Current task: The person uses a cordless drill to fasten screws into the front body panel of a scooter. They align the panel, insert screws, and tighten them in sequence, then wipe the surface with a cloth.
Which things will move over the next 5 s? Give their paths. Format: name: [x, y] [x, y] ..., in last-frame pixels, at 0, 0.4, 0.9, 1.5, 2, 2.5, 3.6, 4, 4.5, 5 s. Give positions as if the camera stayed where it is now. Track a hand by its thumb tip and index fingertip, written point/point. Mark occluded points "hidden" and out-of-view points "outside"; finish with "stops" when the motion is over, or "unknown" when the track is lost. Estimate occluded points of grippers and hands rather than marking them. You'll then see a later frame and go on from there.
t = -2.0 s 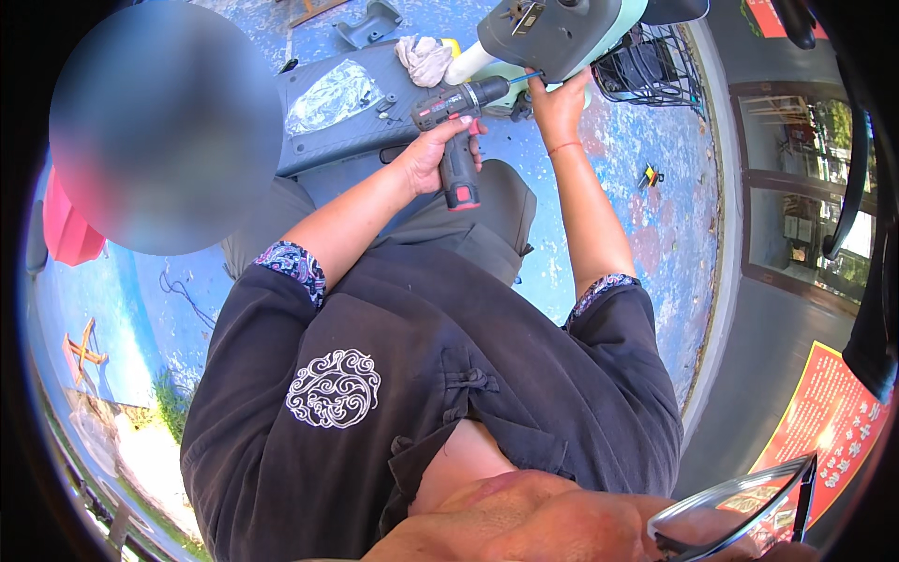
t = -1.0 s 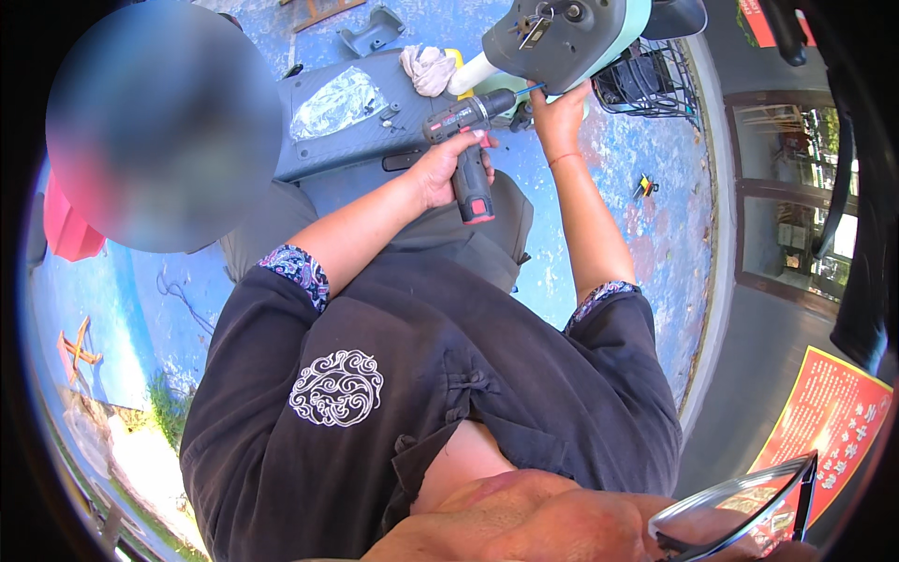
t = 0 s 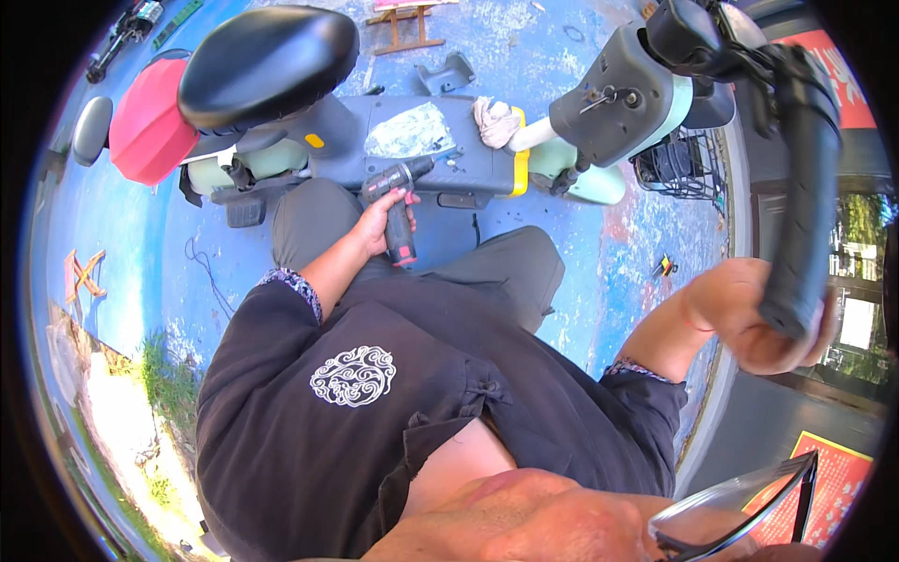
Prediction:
cordless drill: [392, 197] [388, 190] [380, 185] [379, 185] [375, 186] [377, 188] [374, 186] [373, 190] [388, 180] [436, 175]
scooter handlebar and front panel assembly: [639, 87] [619, 101] stops
small screw: hidden hidden hidden hidden hidden hidden hidden hidden [474, 155] [540, 160]
left hand: [401, 191]/[416, 201] [395, 183]/[411, 191] [387, 177]/[403, 181] [384, 180]/[399, 183] [381, 181]/[397, 185] [384, 183]/[400, 185] [381, 182]/[398, 184] [380, 183]/[396, 185] [388, 177]/[409, 189] [440, 180]/[452, 187]
right hand: [807, 279]/[821, 304] [746, 287]/[766, 280] [471, 188]/[468, 181] [453, 135]/[452, 133] [439, 157]/[441, 156] [461, 128]/[457, 126] [443, 157]/[443, 159] [436, 160]/[438, 155] [476, 155]/[474, 150] [548, 154]/[545, 159]

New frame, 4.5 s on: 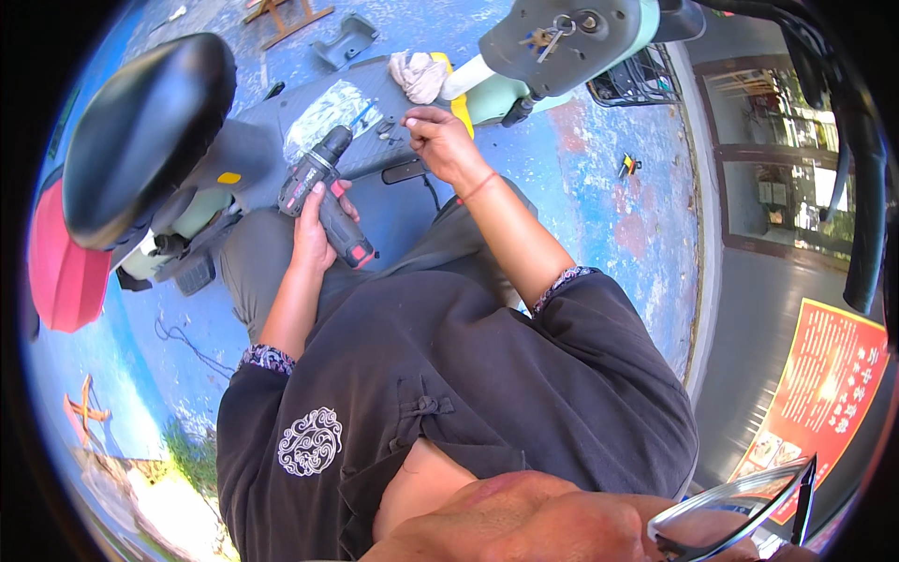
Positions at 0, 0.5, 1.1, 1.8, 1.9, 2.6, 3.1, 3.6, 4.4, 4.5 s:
cordless drill: [322, 185] [374, 168] [396, 161] [413, 161] [416, 157] [455, 108] [458, 106] [460, 108] [463, 114] [458, 116]
small screw: [406, 122] [487, 111] [518, 115] [532, 102] [533, 98] [573, 54] stops
left hand: [320, 183]/[348, 185] [381, 173]/[396, 172] [404, 173]/[418, 173] [425, 170]/[435, 165] [430, 165]/[441, 161] [463, 103]/[486, 120] [466, 99]/[489, 118] [476, 100]/[492, 119] [481, 107]/[499, 120] [478, 110]/[496, 123]
right hand: [408, 121]/[405, 117] [496, 102]/[493, 108] [526, 101]/[525, 113] [541, 96]/[535, 106] [543, 90]/[536, 97] [549, 58]/[536, 49] [553, 55]/[538, 47] [559, 56]/[548, 45] [603, 84]/[579, 78] [597, 81]/[573, 76]

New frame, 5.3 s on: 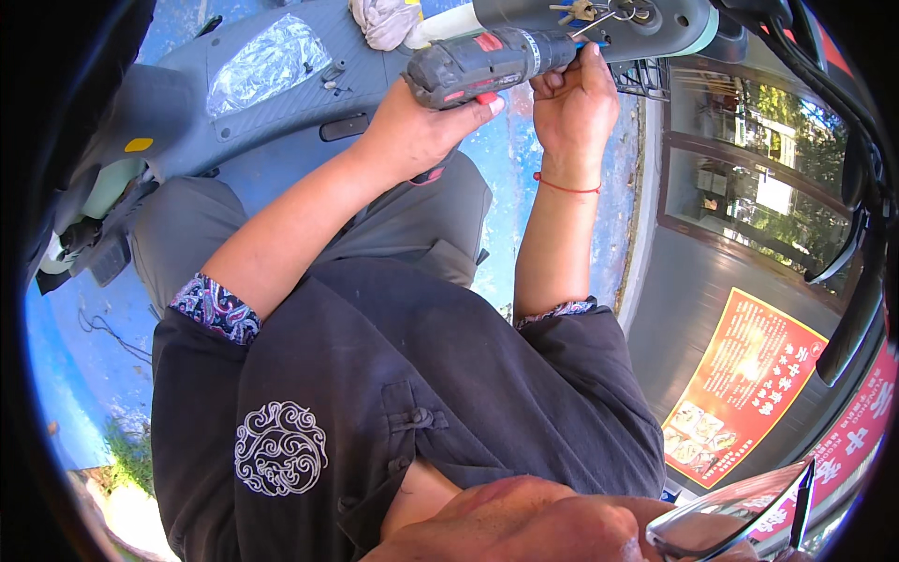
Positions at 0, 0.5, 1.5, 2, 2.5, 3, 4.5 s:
cordless drill: [471, 77] [478, 79] [480, 72] [444, 81] [361, 129] [387, 92] [359, 65]
left hand: [496, 108]/[494, 91] [501, 109]/[497, 90] [509, 99]/[505, 84] [473, 110]/[468, 101] [378, 149]/[380, 141] [406, 114]/[407, 110] [364, 61]/[389, 69]
right hand: [598, 48]/[569, 36] [596, 45]/[569, 34] [600, 42]/[574, 33] [602, 44]/[574, 29] [513, 69]/[494, 64] [524, 83]/[514, 74] [483, 103]/[481, 83]

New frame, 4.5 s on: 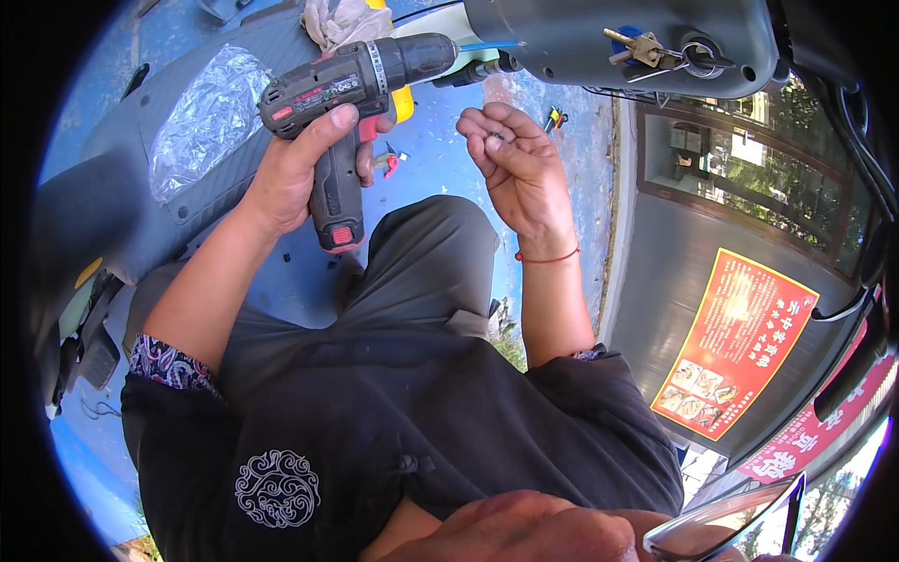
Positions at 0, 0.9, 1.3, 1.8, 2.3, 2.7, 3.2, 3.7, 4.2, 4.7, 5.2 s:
cordless drill: [340, 110] [348, 116] [351, 118] [361, 128] [366, 132] [382, 131] [452, 96] [467, 92] [469, 84] [480, 83] [379, 162]
left hand: [348, 107]/[377, 107] [357, 119]/[383, 120] [365, 126]/[388, 118] [384, 145]/[398, 127] [386, 150]/[401, 137] [409, 157]/[414, 135] [487, 129]/[485, 114] [502, 124]/[500, 92] [509, 118]/[499, 109] [520, 105]/[514, 105] [419, 184]/[420, 163]
right hand: [494, 135]/[488, 109] [484, 150]/[489, 129] [519, 116]/[512, 112] [587, 86]/[560, 99] [578, 85]/[551, 95] [591, 82]/[566, 83] [625, 70]/[612, 54] [634, 69]/[618, 52] [634, 89]/[620, 84] [620, 96]/[643, 62] [541, 137]/[535, 111]

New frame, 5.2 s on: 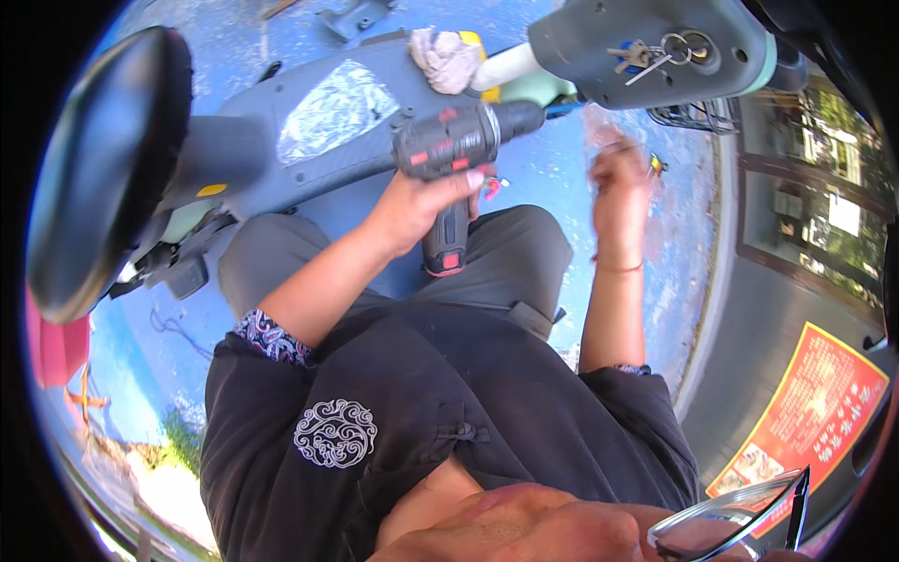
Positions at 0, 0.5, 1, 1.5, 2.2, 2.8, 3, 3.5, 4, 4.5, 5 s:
cordless drill: [452, 157] [423, 196] [573, 227] hidden hidden hidden hidden hidden hidden hidden hidden
gray plastic cover panel: [357, 18] [357, 18] [357, 18] [357, 18] [357, 18] [348, 17] [359, 8] outside [417, 65] [455, 167] [463, 198]
clear plastic bag: [336, 111] [336, 111] [323, 104] [281, 121] [283, 121] [287, 113] [288, 116] [296, 112] [289, 107] [298, 107] [299, 146]
left hand: [479, 176]/[487, 164] [395, 232]/[405, 207] [375, 120]/[372, 103] [303, 113]/[296, 104] [329, 129]/[326, 122] [335, 136]/[329, 130] [336, 135]/[330, 129] [341, 128]/[328, 115] [332, 117]/[312, 104] [299, 64]/[304, 71] [445, 232]/[446, 114]
right hand: [602, 157]/[598, 135] [442, 267]/[447, 220] [559, 242]/[562, 245] [516, 270]/[522, 275] [374, 40]/[380, 41] [341, 56]/[339, 56] [341, 43]/[343, 39] outside [473, 148]/[472, 125] [502, 202]/[501, 178] [511, 186]/[510, 160]

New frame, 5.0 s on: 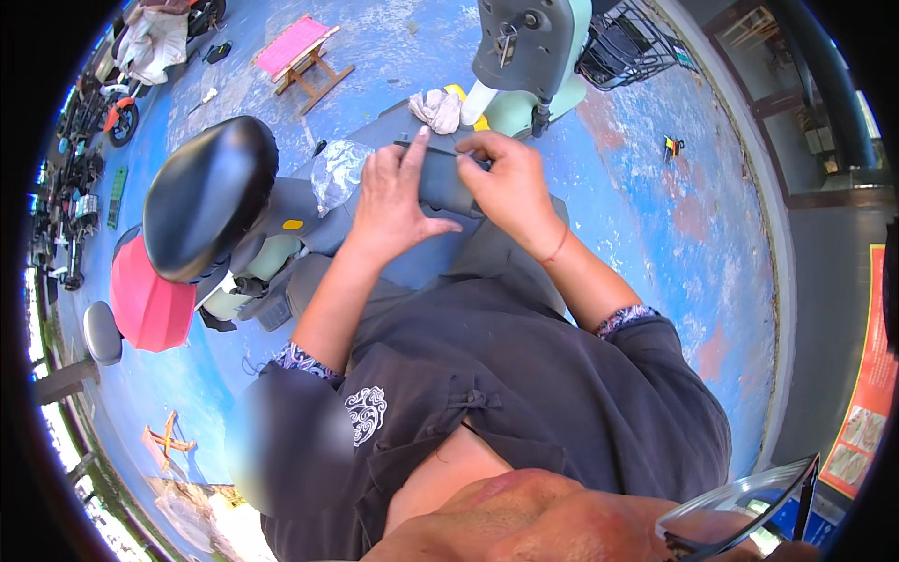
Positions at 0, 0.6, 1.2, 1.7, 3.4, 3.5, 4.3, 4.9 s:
gray plastic cover panel: [447, 180] [457, 184] [445, 157] [471, 109] [451, 134] [449, 136] [432, 193] [417, 237]
left hand: [451, 213]/[417, 132] [432, 186]/[397, 146] [377, 144]/[391, 140] [402, 70]/[423, 74] [392, 112]/[402, 112] [389, 121]/[400, 123] [411, 229]/[426, 259] [449, 227]/[457, 205]
right hand: [467, 159]/[464, 145] [487, 105]/[483, 90] [513, 154]/[514, 136] [525, 132]/[526, 123] [513, 138]/[518, 123] [512, 140]/[516, 125] [481, 150]/[476, 123] [439, 186]/[427, 186]

